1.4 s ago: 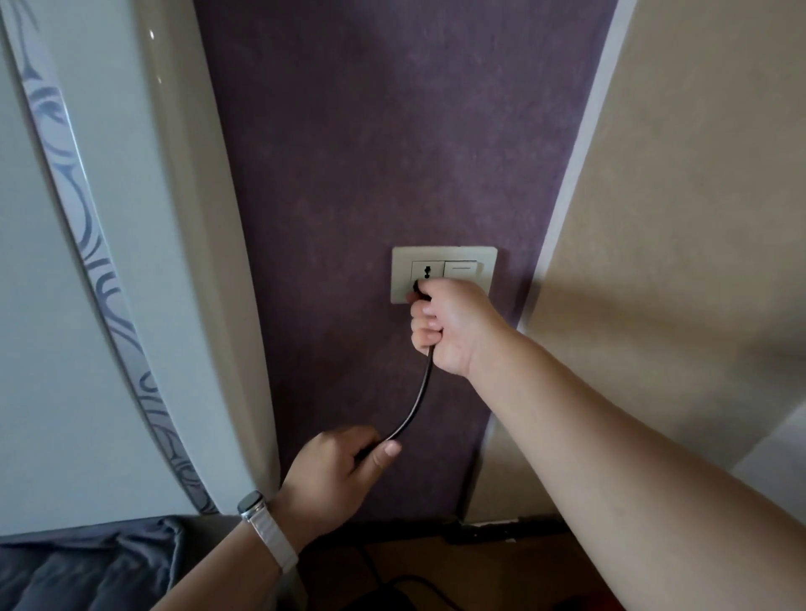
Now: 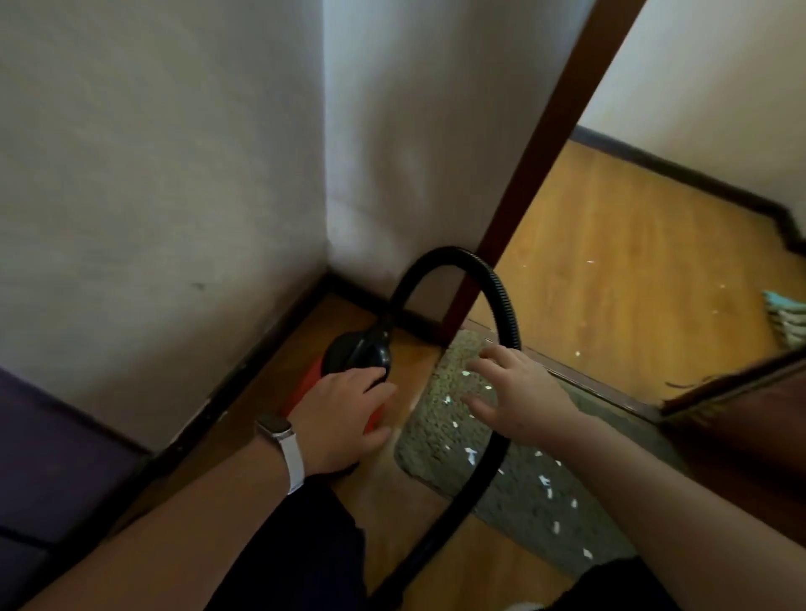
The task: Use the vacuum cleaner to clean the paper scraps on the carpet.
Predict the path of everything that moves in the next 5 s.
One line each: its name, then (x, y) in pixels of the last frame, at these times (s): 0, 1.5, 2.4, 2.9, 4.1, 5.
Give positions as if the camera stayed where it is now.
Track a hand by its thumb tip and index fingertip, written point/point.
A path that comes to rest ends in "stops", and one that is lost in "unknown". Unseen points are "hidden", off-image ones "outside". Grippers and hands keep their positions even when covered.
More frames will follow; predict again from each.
black vacuum hose with floor nozzle: (501, 309) (513, 373) (619, 397) (604, 364) (653, 412) (621, 463)
left hand: (391, 428)/(396, 384) (483, 348)/(485, 339) (589, 383)/(587, 364) (583, 358)/(559, 346) (613, 404)/(610, 400) (601, 460)/(598, 447)
right hand: (462, 398)/(465, 364) (503, 419)/(503, 402) (610, 433)/(597, 410) (614, 425)/(622, 417) (665, 443)/(677, 436) (623, 429)/(626, 429)

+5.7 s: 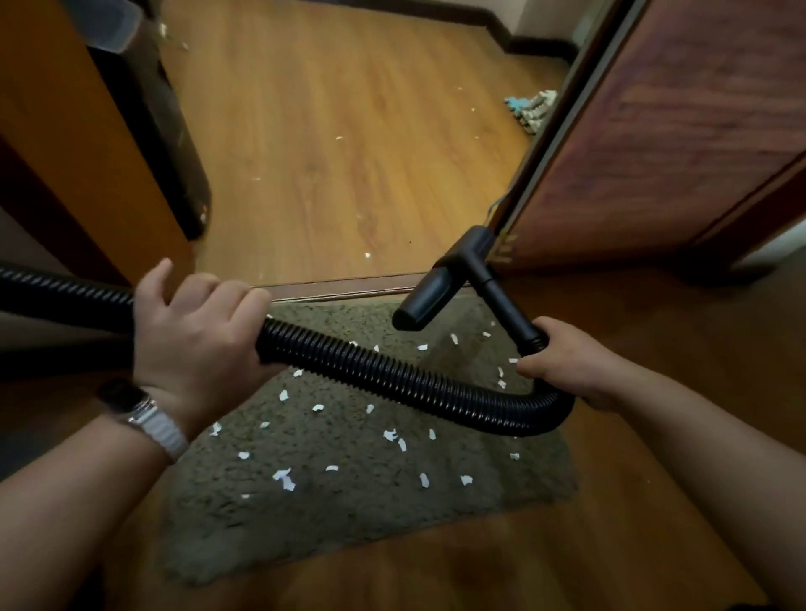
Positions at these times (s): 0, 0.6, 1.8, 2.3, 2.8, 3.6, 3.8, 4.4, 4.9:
black vacuum hose with floor nozzle: (435, 394) (468, 483) (482, 535) (458, 508) (456, 546) (457, 549) (466, 543) (470, 543) (485, 541)
left hand: (298, 332)/(251, 309) (397, 483)/(373, 455) (386, 557)/(378, 521) (368, 564)/(361, 536) (355, 566)/(351, 537) (347, 261)/(346, 275) (407, 178)/(374, 170) (375, 303)/(338, 231) (398, 341)/(372, 312)
right hand: (514, 370)/(516, 346) (469, 376)/(473, 346) (504, 335)/(501, 320) (504, 319)/(511, 294) (496, 358)/(485, 349) (497, 363)/(482, 341) (502, 367)/(487, 344) (499, 370)/(488, 348) (479, 365)/(483, 350)

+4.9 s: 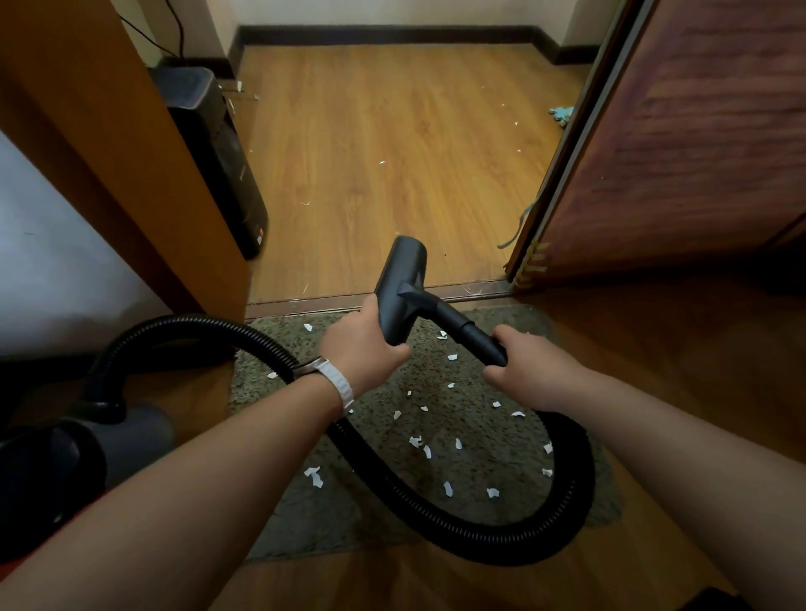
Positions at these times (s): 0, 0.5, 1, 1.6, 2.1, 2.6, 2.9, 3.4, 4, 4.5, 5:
black vacuum hose with floor nozzle: (485, 544) (483, 524) (393, 592) (228, 527) (259, 547) outside (418, 576) (453, 536) (445, 579) (407, 590) (380, 593)
left hand: (406, 344)/(382, 317) (385, 350)/(367, 281) (18, 521)/outside outside outside outside (129, 512)/(135, 434) (330, 456)/(346, 406) (314, 474)/(320, 435) (303, 474)/(335, 404) (278, 422)/(304, 405)
right hand: (483, 368)/(489, 352) (489, 353)/(493, 338) (320, 390)/(322, 367) (220, 424)/(222, 392) (257, 418)/(260, 382) (311, 413)/(316, 387) (377, 379)/(383, 351) (451, 361)/(458, 349) (465, 391)/(479, 387) (429, 433)/(428, 416) (412, 440)/(405, 426)

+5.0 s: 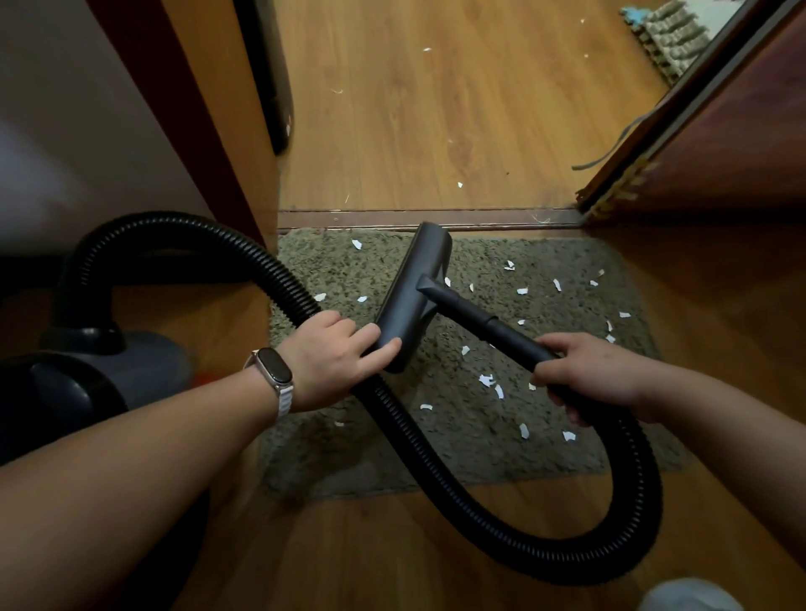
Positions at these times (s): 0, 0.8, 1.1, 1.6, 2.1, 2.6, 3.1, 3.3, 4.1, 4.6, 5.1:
black vacuum hose with floor nozzle: (516, 549) (495, 492) (477, 521) (427, 498) (417, 488) (415, 478) (430, 458) (425, 461) (422, 466) (426, 479) (462, 504)
left hand: (364, 352)/(391, 334) (372, 349)/(373, 339) (322, 441)/(311, 415) (273, 462)/(263, 430) (278, 441)/(243, 411) (302, 427)/(271, 390) (307, 424)/(270, 388) (304, 428)/(264, 397) (298, 437)/(267, 397) (296, 440)/(265, 400) (327, 437)/(295, 393)
right hand: (534, 382)/(521, 365) (497, 375)/(511, 363) (509, 365)/(518, 353) (450, 318)/(459, 306) (424, 317)/(435, 311) (415, 341)/(415, 329) (453, 297)/(456, 291) (435, 297)/(440, 291) (430, 300)/(436, 294) (426, 313)/(427, 307) (475, 338)/(475, 334)

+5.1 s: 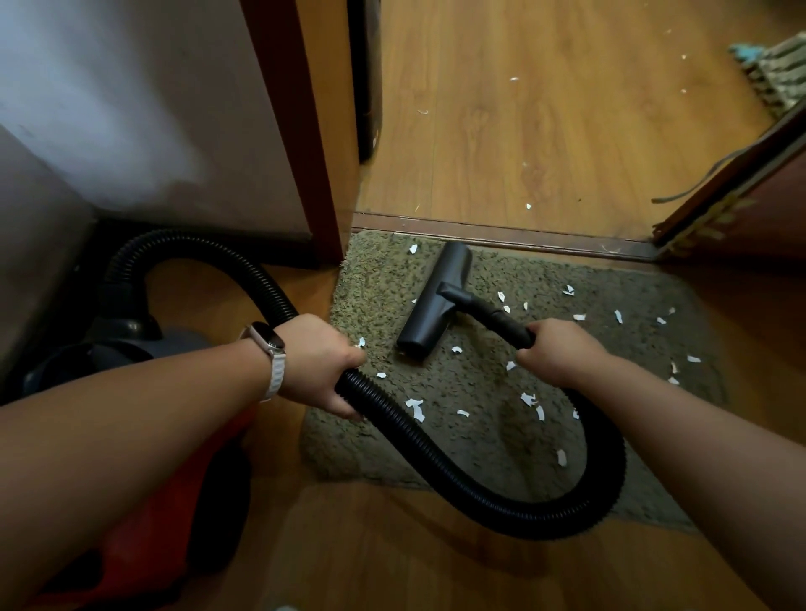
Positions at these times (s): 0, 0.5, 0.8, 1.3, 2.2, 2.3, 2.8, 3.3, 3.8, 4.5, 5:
black vacuum hose with floor nozzle: (485, 506) (469, 494) (464, 490) (472, 451) (470, 458) (472, 467) (483, 506) (468, 521) (463, 525) (484, 524) (493, 520)
left hand: (367, 413)/(345, 368) (353, 423)/(334, 376) (354, 417)/(334, 372) (366, 396)/(340, 359) (359, 402)/(335, 364) (362, 404)/(338, 364) (360, 419)/(340, 379) (350, 444)/(334, 398) (343, 448)/(328, 402) (353, 439)/(335, 395) (367, 436)/(349, 392)
right hand: (521, 351)/(523, 348) (503, 332)/(504, 327) (490, 343)/(487, 336) (497, 303)/(499, 297) (491, 311)/(492, 306) (491, 323)/(488, 317) (514, 352)/(513, 345) (473, 372)/(472, 365) (463, 371)/(460, 363) (491, 394)/(492, 386) (510, 405)/(514, 395)

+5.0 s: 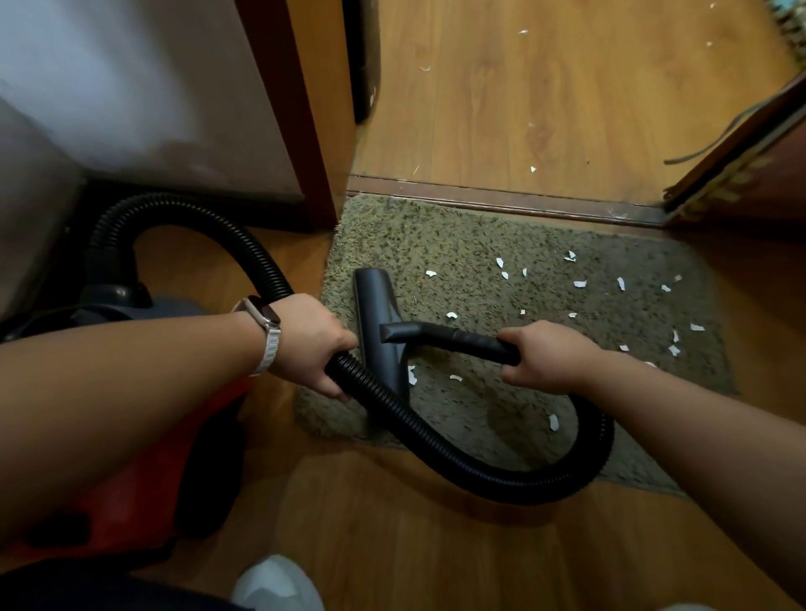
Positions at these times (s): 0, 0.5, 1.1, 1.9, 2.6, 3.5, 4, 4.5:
black vacuum hose with floor nozzle: (479, 477) (483, 500) (521, 446) (536, 442) (522, 448) (512, 433) (506, 427) (513, 443)
left hand: (354, 395)/(338, 352) (360, 407)/(350, 361) (389, 404)/(365, 365) (440, 430)/(398, 414) (415, 440)/(378, 421) (422, 437)/(380, 419) (425, 432)/(382, 415) (418, 441)/(378, 422)
right hand: (501, 368)/(505, 358) (517, 373)/(512, 357) (552, 337)/(559, 329) (552, 344)/(550, 333) (508, 318)/(510, 310) (496, 316)/(497, 301) (491, 315)/(484, 293) (486, 317)/(483, 307)

